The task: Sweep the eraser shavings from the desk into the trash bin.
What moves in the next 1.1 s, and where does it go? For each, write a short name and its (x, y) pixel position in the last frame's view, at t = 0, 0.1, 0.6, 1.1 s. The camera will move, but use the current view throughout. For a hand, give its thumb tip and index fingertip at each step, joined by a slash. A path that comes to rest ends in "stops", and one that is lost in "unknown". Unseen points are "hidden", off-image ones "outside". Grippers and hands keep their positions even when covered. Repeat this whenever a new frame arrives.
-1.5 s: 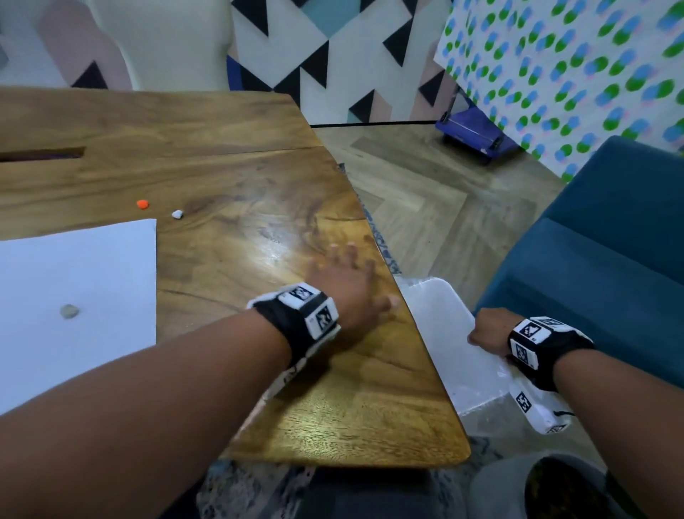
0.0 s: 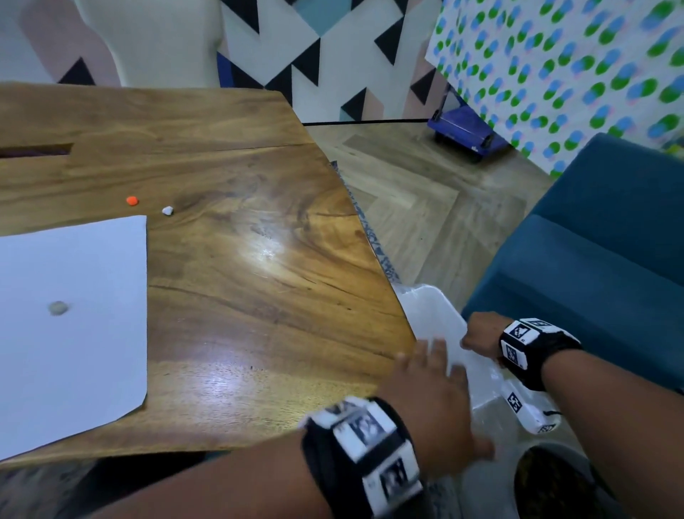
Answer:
left hand: (489, 442)/(453, 354) (438, 372)/(404, 302) (419, 320)/(387, 267) (405, 290)/(378, 248)

